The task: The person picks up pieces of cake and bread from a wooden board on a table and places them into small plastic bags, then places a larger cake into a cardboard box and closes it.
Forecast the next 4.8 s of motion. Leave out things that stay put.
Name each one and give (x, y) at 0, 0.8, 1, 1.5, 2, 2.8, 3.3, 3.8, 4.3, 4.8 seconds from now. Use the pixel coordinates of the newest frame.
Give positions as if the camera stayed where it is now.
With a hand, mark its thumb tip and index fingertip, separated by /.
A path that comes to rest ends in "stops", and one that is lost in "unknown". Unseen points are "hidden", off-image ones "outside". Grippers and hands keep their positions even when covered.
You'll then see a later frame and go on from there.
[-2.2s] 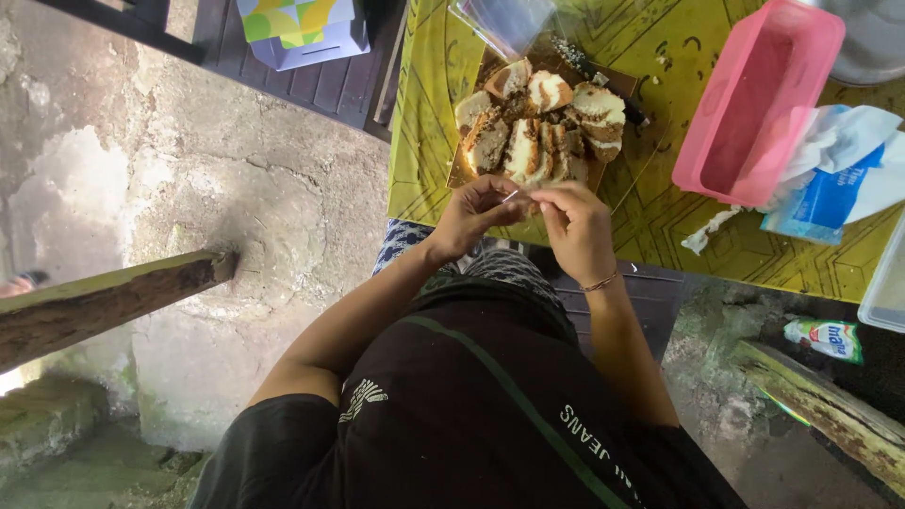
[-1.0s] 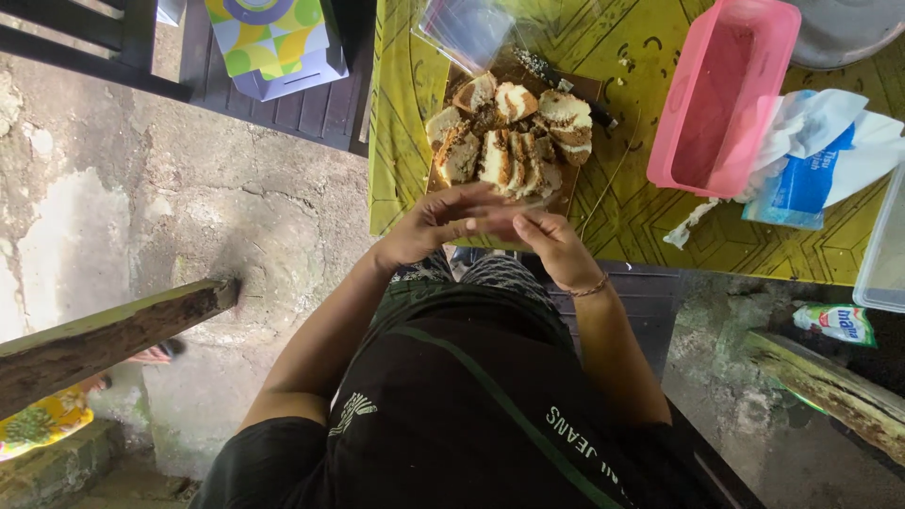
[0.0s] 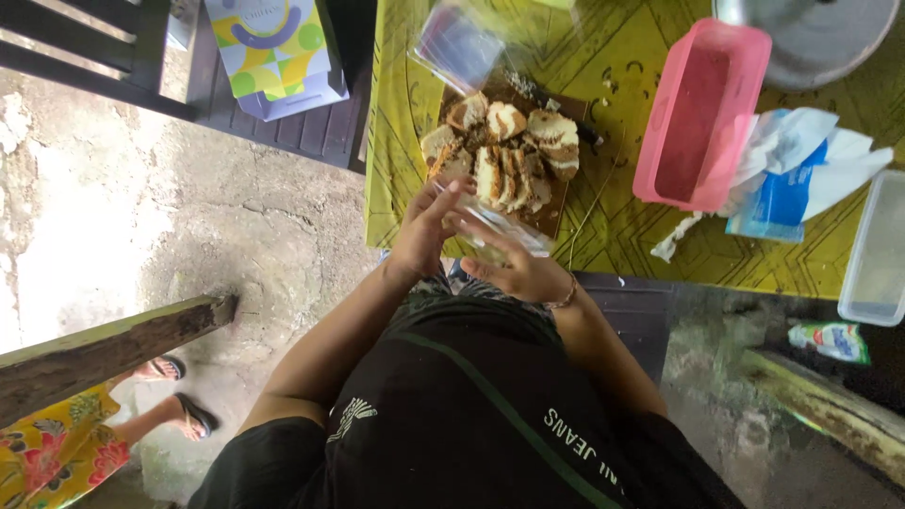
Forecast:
small clear plastic bag: (488, 226) (447, 164) (428, 146) (432, 140) (419, 135) (427, 127) (428, 124) (427, 123) (425, 128) (430, 119)
marbled cake slice: (550, 131) (550, 131) (550, 131) (550, 131) (535, 125) (541, 117) (398, 45) (329, 28) (327, 60) (335, 76)
left hand: (452, 189)/(465, 180) (403, 105)/(429, 120) (386, 92)/(414, 110) (373, 84)/(395, 114) (363, 84)/(389, 111) (368, 75)/(393, 105) (375, 75)/(410, 108) (372, 79)/(408, 109) (373, 77)/(413, 110) (379, 71)/(426, 98)
right hand: (463, 262)/(451, 212) (424, 196)/(424, 158) (441, 176)/(450, 143) (568, 145)/(581, 140) (549, 145)/(566, 138) (569, 143)/(578, 122) (482, 124)/(493, 86) (455, 109)/(461, 72) (445, 127)/(439, 90) (431, 123)/(424, 96)

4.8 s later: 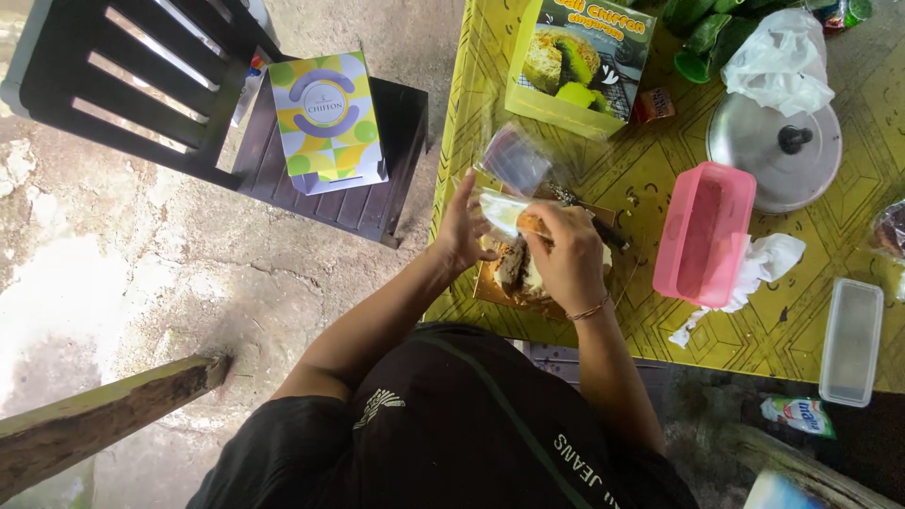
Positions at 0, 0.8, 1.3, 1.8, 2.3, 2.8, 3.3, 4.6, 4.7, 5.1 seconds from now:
small clear plastic bag: (502, 213) (491, 221) (492, 224) (507, 226) (497, 219) (514, 205) (535, 212) (585, 209) (585, 213) (586, 222)
marbled cake slice: (532, 223) (505, 219) (503, 222) (507, 222) (498, 217) (504, 215) (514, 236) (593, 269) (593, 278) (601, 283)
left hand: (470, 174)/(496, 193) (476, 234)/(495, 194) (477, 237)/(496, 202) (477, 237)/(495, 204) (474, 233)/(494, 203) (486, 243)/(510, 177) (488, 242)/(533, 192) (559, 195)/(571, 197) (557, 195)/(568, 199) (561, 193)/(600, 189)
right hand: (527, 229)/(530, 210) (525, 233)/(527, 209) (520, 243)/(514, 219) (524, 244)/(518, 229) (549, 224)/(520, 227) (541, 236)/(547, 208) (564, 255)/(572, 219) (657, 224)/(648, 200) (638, 225)/(629, 213) (656, 223)/(635, 224)

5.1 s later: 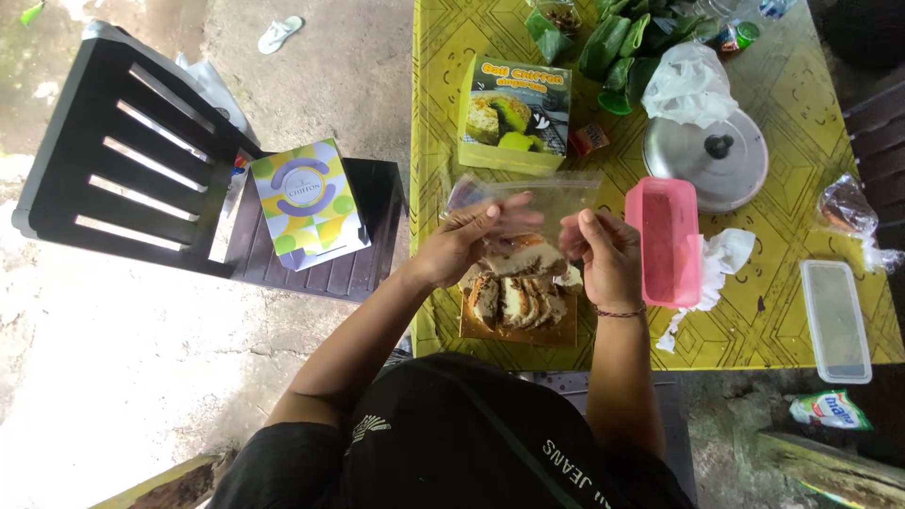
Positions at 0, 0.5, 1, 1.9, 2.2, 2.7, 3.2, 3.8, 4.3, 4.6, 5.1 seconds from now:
small clear plastic bag: (526, 229) (541, 252) (535, 275) (549, 300) (547, 301) (563, 286) (568, 294) (568, 304) (562, 321) (561, 325) (546, 351)
marbled cake slice: (523, 257) (540, 274) (535, 284) (541, 304) (542, 310) (557, 301) (563, 303) (565, 312) (559, 331) (560, 337) (545, 357)
left hand: (494, 206)/(529, 199) (503, 219)/(537, 216) (529, 251)/(553, 233) (536, 300)/(548, 291) (537, 304)/(569, 283) (531, 244)/(561, 232) (535, 243)/(561, 233) (536, 257)/(569, 258) (535, 289)/(560, 281) (529, 300)/(556, 296) (508, 331)/(543, 318)
right hand: (585, 218)/(570, 223) (597, 221)/(588, 222) (555, 243)/(559, 232) (559, 283)/(562, 276) (575, 280)/(580, 281) (651, 330)/(667, 315) (586, 314)/(587, 301) (587, 327)/(590, 302) (594, 309)/(586, 304) (594, 312)/(588, 298) (579, 343)/(569, 328)

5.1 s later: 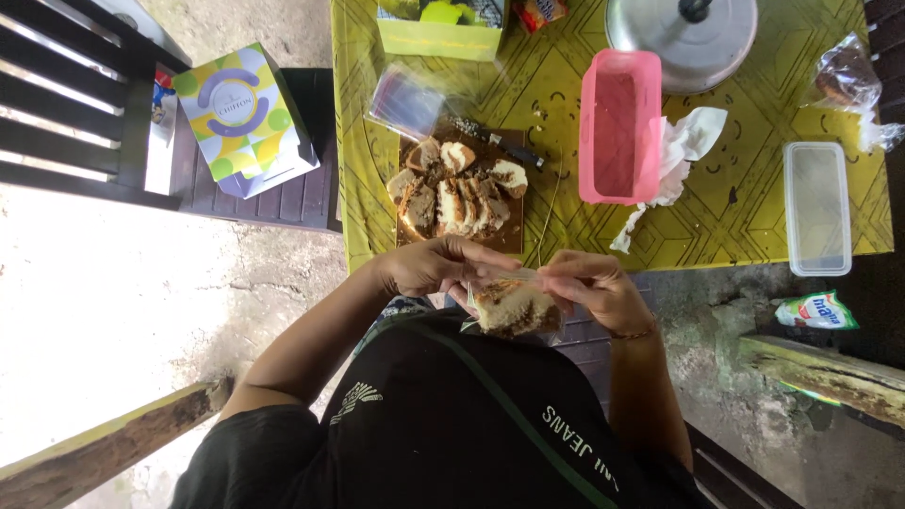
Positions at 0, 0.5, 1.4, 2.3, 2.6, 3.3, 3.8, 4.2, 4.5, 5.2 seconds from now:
small clear plastic bag: (515, 301) (513, 305) (511, 257) (502, 228) (528, 136) (550, 66) (561, 87) stops
marbled cake slice: (513, 308) (512, 310) (511, 257) (501, 229) (527, 136) (549, 65) (562, 88) stops
pack of clear plastic bags: (406, 103) (406, 103) (406, 103) (406, 103) (406, 103) (406, 103) (406, 103) (405, 114) (399, 121) (407, 90)
left hand: (480, 280)/(516, 264) (472, 279)/(490, 287) (472, 254)/(497, 236) (475, 217)/(481, 203) (425, 200)/(421, 183) (388, 202)/(392, 197) (388, 146)/(383, 137) (396, 122)/(375, 115) (390, 125)/(386, 114) (395, 104)/(406, 99)
right hand: (557, 287)/(545, 273) (555, 307)/(545, 305) (533, 273)/(528, 246) (529, 227)/(523, 219) (547, 143)/(537, 132) (555, 76)/(557, 78) (427, 120)/(422, 120) (423, 113)/(420, 117) (402, 102)/(388, 75) (436, 79)/(441, 78)

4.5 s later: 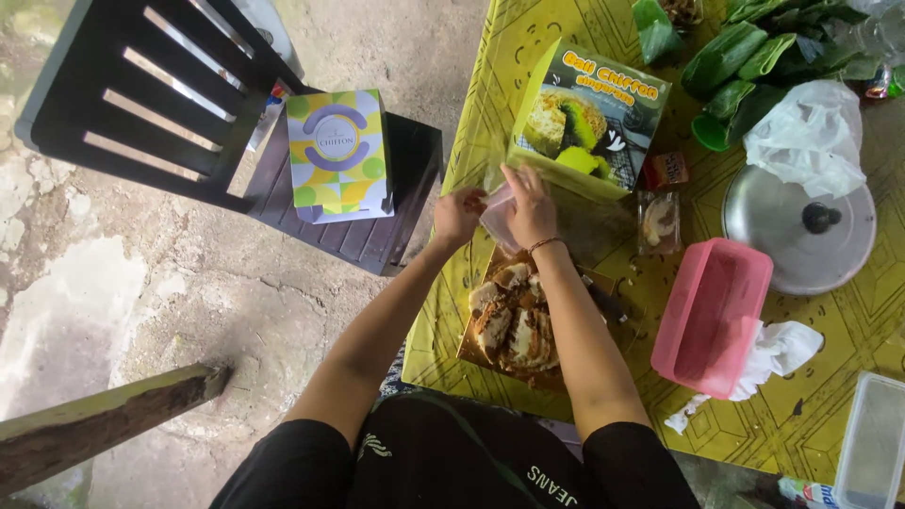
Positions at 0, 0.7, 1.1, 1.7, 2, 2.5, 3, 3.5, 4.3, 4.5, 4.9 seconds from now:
pack of clear plastic bags: (499, 215) (528, 209) (531, 210) (533, 214) (526, 216) (525, 219) (507, 225) (536, 285) stops
small clear plastic bag: hidden hidden hidden hidden hidden hidden (592, 239) (601, 262) (556, 273) (546, 323) (593, 355)
left hand: (484, 205)/(484, 192) (507, 210)/(517, 203) (501, 213)/(510, 203) (514, 219)/(523, 205) (504, 218)/(518, 208) (505, 218)/(513, 208) (490, 222)/(491, 217) (572, 248)/(570, 229) (517, 298)/(514, 277) (538, 319)/(542, 293) (573, 354)/(578, 335)
right hand: (507, 195)/(505, 167) (557, 200)/(560, 198) (580, 208)/(571, 198) (551, 209)/(555, 213) (563, 212)/(563, 203) (561, 212)/(564, 204) (628, 232)/(631, 231) (636, 280)/(652, 267) (609, 242)/(630, 223) (591, 311)/(581, 290) (614, 346)/(624, 349)

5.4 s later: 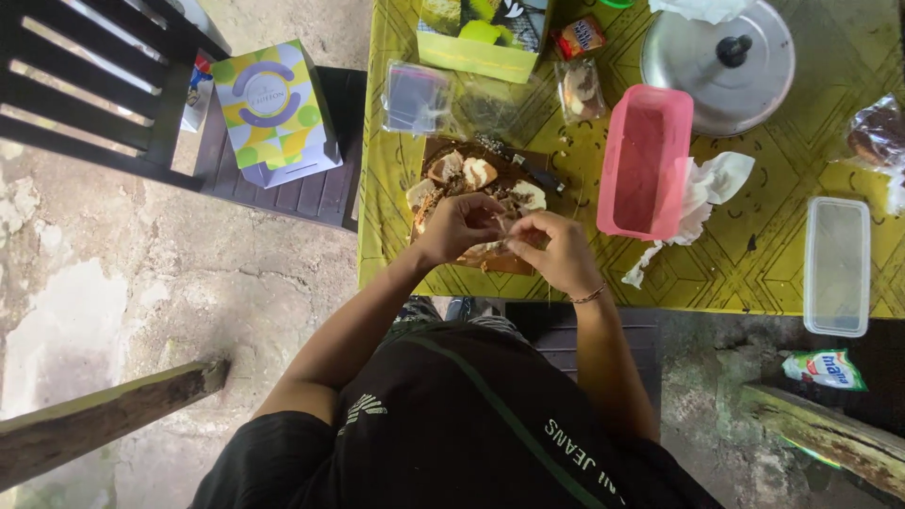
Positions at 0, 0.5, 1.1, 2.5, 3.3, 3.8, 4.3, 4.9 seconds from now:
small clear plastic bag: (503, 230) (499, 221) (478, 239) (454, 263) (445, 232) (446, 226) (448, 223) (472, 235)
marbled cake slice: (527, 197) (527, 197) (527, 197) (527, 197) (527, 197) (528, 202) (540, 198) (492, 200)
left hand: (500, 234)/(503, 213) (486, 231)/(496, 208) (458, 214)/(489, 213) (457, 276)/(476, 253) (421, 226)/(447, 218) (419, 220)/(447, 215) (418, 220)/(448, 214) (450, 215)/(484, 226)
right hand: (513, 243)/(515, 232) (502, 233)/(506, 236) (494, 248)/(486, 238) (464, 271)/(456, 269) (529, 207)/(526, 201) (530, 226)/(547, 193) (549, 221)/(557, 186) (529, 224)/(516, 190)

